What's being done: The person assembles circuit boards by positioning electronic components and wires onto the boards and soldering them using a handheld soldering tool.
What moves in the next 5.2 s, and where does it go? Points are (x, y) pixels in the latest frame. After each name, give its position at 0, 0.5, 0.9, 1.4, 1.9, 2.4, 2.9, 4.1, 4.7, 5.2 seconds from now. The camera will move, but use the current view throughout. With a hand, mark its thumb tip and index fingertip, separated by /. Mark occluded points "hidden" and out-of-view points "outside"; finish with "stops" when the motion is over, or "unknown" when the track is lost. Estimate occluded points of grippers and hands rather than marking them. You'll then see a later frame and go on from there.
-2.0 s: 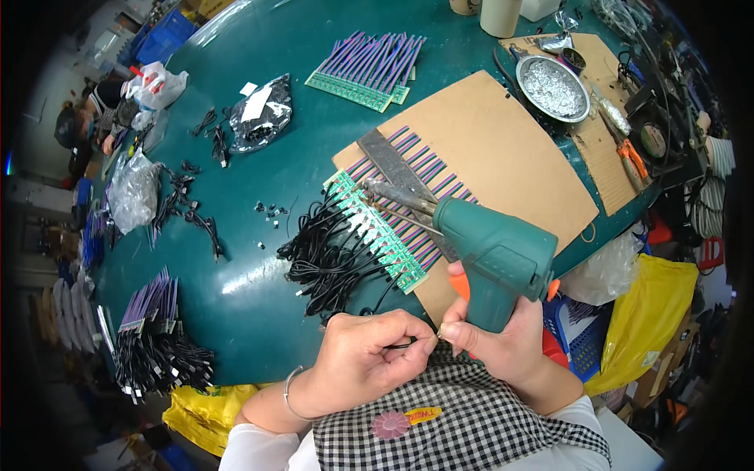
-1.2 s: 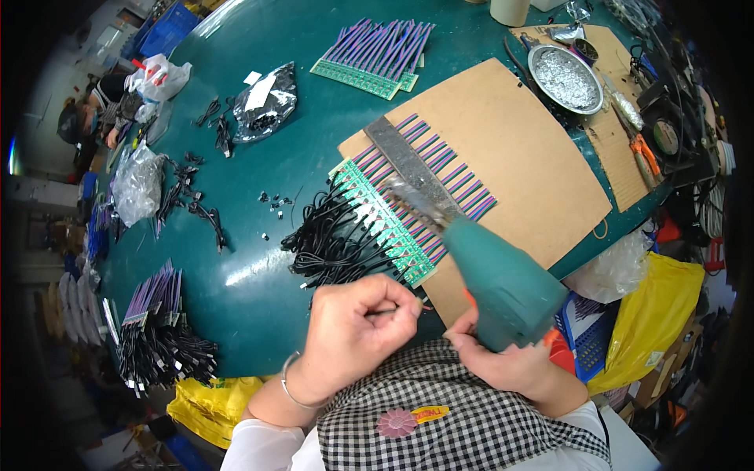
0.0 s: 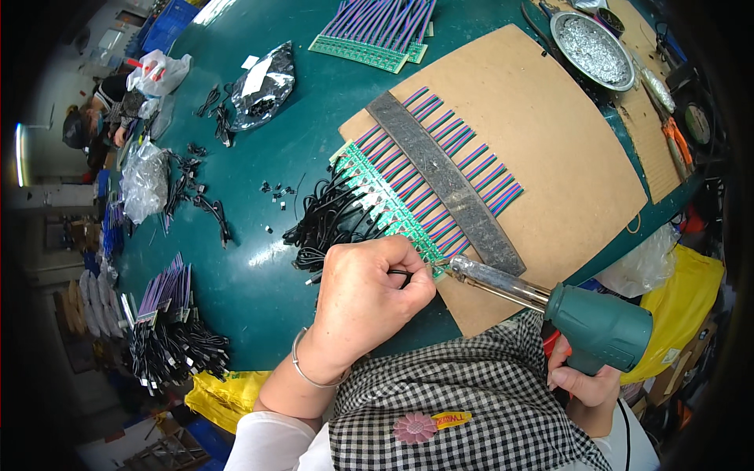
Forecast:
green soldering gun: (589, 320) (614, 317) (618, 320) (607, 326) (599, 323) (631, 304) (717, 203) (462, 162) (575, 174) (573, 137)
circuit board strip with purple wires and black cables: (390, 207) (390, 207) (390, 207) (390, 207) (390, 207) (390, 207) (390, 207) (406, 197) (170, 261) (155, 318)
left hand: (414, 271)/(411, 276) (415, 272)/(410, 276) (416, 274)/(410, 276) (423, 274)/(413, 277) (423, 274)/(413, 278) (422, 271)/(412, 274) (419, 276)/(406, 275) (384, 281)/(306, 218) (181, 342)/(134, 316) (161, 355)/(144, 355)
right hand: (551, 376)/(566, 329) (571, 374)/(583, 319) (577, 374)/(591, 321) (566, 377)/(581, 331) (558, 376)/(576, 334) (583, 368)/(595, 305) (685, 228)/(682, 179) (482, 216)/(495, 159) (542, 219)/(598, 140) (573, 185)/(605, 130)

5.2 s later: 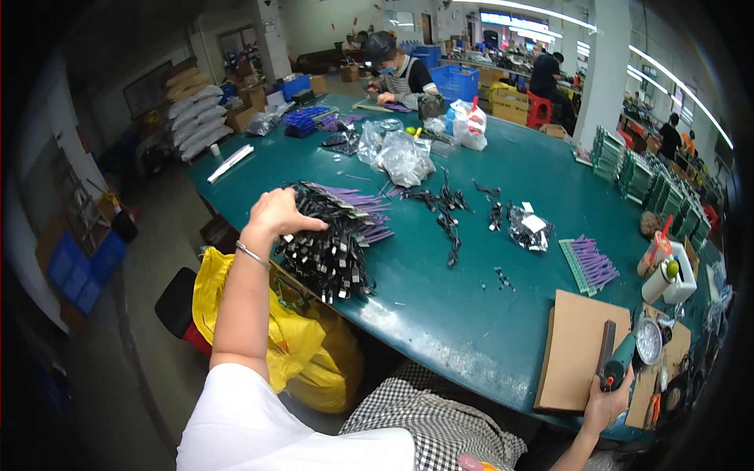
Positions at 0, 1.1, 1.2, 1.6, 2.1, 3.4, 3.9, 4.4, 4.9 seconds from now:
green soldering gun: (619, 359) (599, 369) (600, 367) (634, 381) (586, 354) (577, 350) (609, 372) (655, 375) (583, 334)
circuit board strip with purple wires and black cables: (342, 212) (365, 211) (365, 211) (365, 211) (365, 211) (365, 211) (365, 211) hidden hidden
circuit board strip with purple wires: (577, 266) (568, 261) (570, 246) (549, 346) (549, 347) (551, 344) (553, 337) stops
dark flat metal bar: (607, 346) (607, 346) (607, 346) (609, 367) (580, 336) (569, 333) (568, 352) stops
small black electronic component: hidden hidden hidden hidden hidden hidden (512, 287) (502, 284) (552, 354)
left hand: (322, 229)/(291, 203) (563, 247)/(559, 224) (560, 225)/(561, 208) (552, 320)/(547, 301) (550, 349)/(546, 329) (551, 349)/(548, 330) (510, 283)/(511, 281) (501, 283)/(498, 277) (543, 357)/(554, 344)
right hand: (603, 382)/(632, 361) (588, 386)/(615, 372) (588, 386)/(615, 372) (602, 390)/(618, 392) (570, 372)/(599, 353) (560, 368)/(591, 350) (583, 382)/(606, 375) (627, 386)/(635, 382) (560, 358)/(566, 353)

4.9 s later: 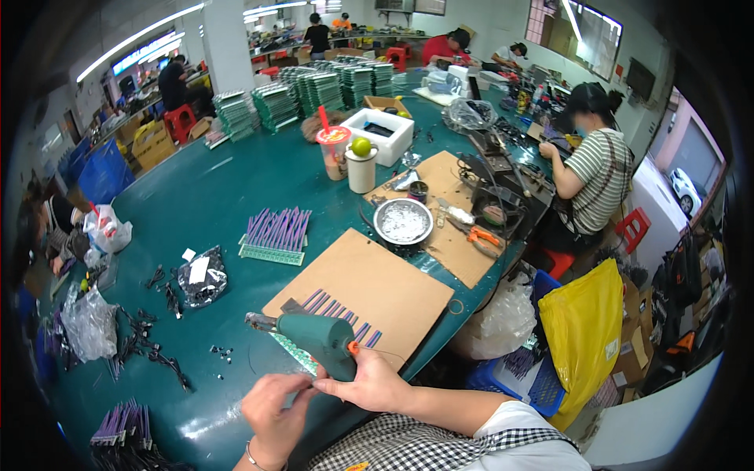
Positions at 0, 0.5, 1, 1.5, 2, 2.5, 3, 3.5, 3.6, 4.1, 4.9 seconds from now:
green soldering gun: (316, 337) (339, 327) (349, 313) (381, 314) (379, 319) (377, 319) (374, 320) (375, 305) (375, 309) (385, 297) (345, 299)
small black electronic component: (313, 383) (316, 372) (289, 358) (273, 336) stops
small black electronic component: hidden hidden hidden hidden hidden hidden hidden hidden hidden (216, 343) (298, 354)
left hand: (312, 389)/(301, 381) (326, 381)/(315, 371) (296, 366)/(301, 367) (278, 342)/(283, 347) (278, 343)/(283, 347) (278, 341)/(283, 346) (279, 341)/(283, 346) (278, 339)/(283, 346) (278, 339)/(283, 346) (213, 342)/(213, 341) (291, 367)/(289, 357)
right hand: (321, 382)/(323, 366) (335, 375)/(333, 347) (337, 365)/(337, 334) (367, 357)/(381, 324) (365, 364)/(376, 338) (366, 364)/(378, 343) (362, 366)/(374, 346) (361, 351)/(376, 327) (361, 355)/(375, 329) (375, 345)/(383, 317) (337, 354)/(345, 324)

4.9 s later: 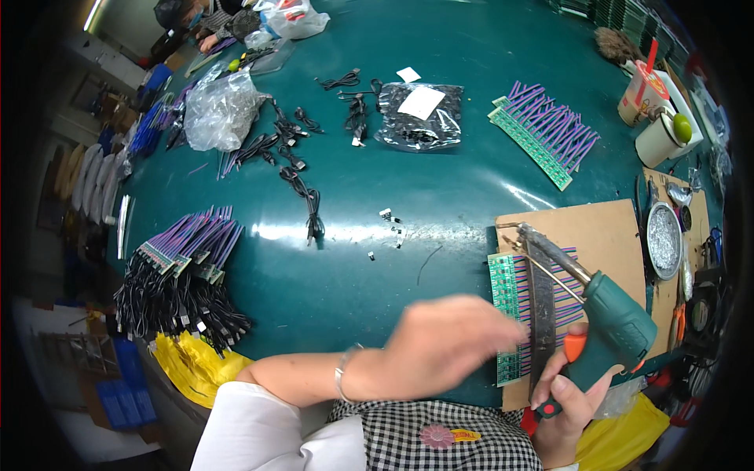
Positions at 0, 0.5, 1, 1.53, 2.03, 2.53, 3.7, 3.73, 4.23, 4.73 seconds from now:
green soldering gun: (615, 316) (611, 325) (618, 343) (606, 351) (600, 349) (605, 345) (689, 325) (689, 325) (676, 335) (646, 331)
small black electronic component: (523, 338) (526, 380) (495, 284) (492, 274) (492, 274) hidden (487, 276) stops
left hand: (499, 342)/(511, 333) (518, 389)/(524, 371) (490, 285)/(490, 291) (486, 275)/(484, 283) (486, 274)/(483, 282) unknown
right hand: (562, 378)/(580, 328) (533, 379)/(570, 330) (562, 382)/(592, 340) (560, 392)/(587, 354) (554, 390)/(574, 365) (556, 387)/(577, 358) (663, 345)/(673, 328) (660, 337)/(671, 325) (635, 377)/(650, 334) (597, 382)/(615, 332)

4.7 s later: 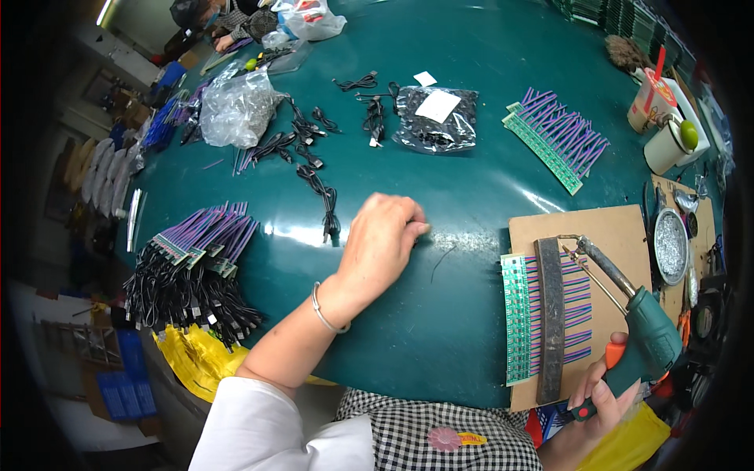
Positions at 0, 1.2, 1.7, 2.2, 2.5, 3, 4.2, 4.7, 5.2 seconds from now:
green soldering gun: (650, 330) (610, 341) (613, 360) (603, 359) (602, 364) (604, 361) (685, 344) (662, 347) (615, 339)
small black electronic component: (424, 231) (515, 341) (503, 282) (502, 282) (504, 281) (503, 282) hidden hidden hidden
small black electronic component: hidden hidden hidden hidden hidden hidden hidden (418, 243) (516, 359)
left hand: (419, 226)/(417, 223) (502, 347)/(504, 347) (495, 282)/(493, 288) (494, 282)/(493, 288) (496, 281)/(494, 287) (495, 281)/(493, 289) (432, 231)/(430, 233) (411, 242)/(404, 235) (502, 357)/(508, 337)
right hand: (604, 380)/(621, 331) (547, 384)/(576, 342) (570, 397)/(598, 358) (561, 398)/(581, 372) (559, 402)/(577, 383) (560, 402)/(586, 368) (647, 371)/(663, 342) (616, 390)/(636, 346) (557, 395)/(585, 356)

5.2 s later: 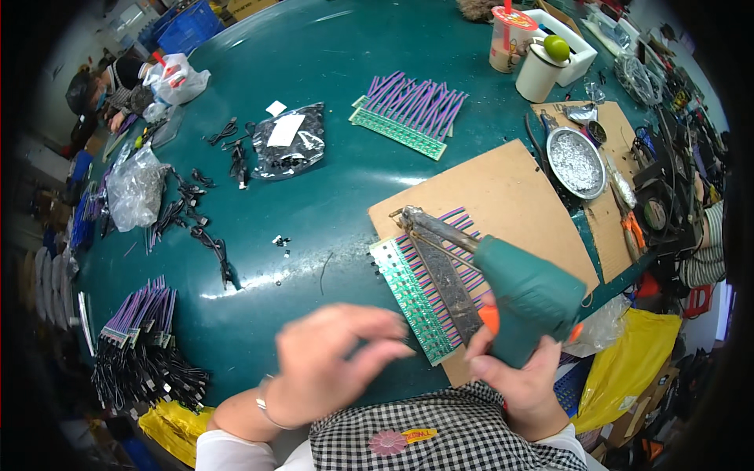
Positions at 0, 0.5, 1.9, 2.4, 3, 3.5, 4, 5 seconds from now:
green soldering gun: (524, 283) (517, 300) (531, 316) (534, 311) (551, 307) (666, 255) (638, 249) (504, 289)
small black electronic component: (409, 341) (456, 374) (388, 281) (388, 281) (387, 282) (378, 284) hidden hidden
small black electronic component: hidden (283, 254) (283, 254) (283, 254) (283, 254) (283, 254) (283, 254) (405, 331)
left hand: (396, 343)/(386, 324) (448, 383)/(445, 363) (382, 281)/(384, 288) (382, 281)/(384, 288) (383, 281)/(383, 289) (374, 280)/(375, 289) (265, 253)/(265, 252) (390, 323)/(397, 325)
right hand: (479, 362)/(493, 313) (463, 375)/(479, 327) (494, 374)/(515, 327) (499, 371)/(518, 326) (515, 363)/(536, 319) (624, 290)/(627, 250) (602, 296)/(610, 258) (451, 356)/(462, 329)

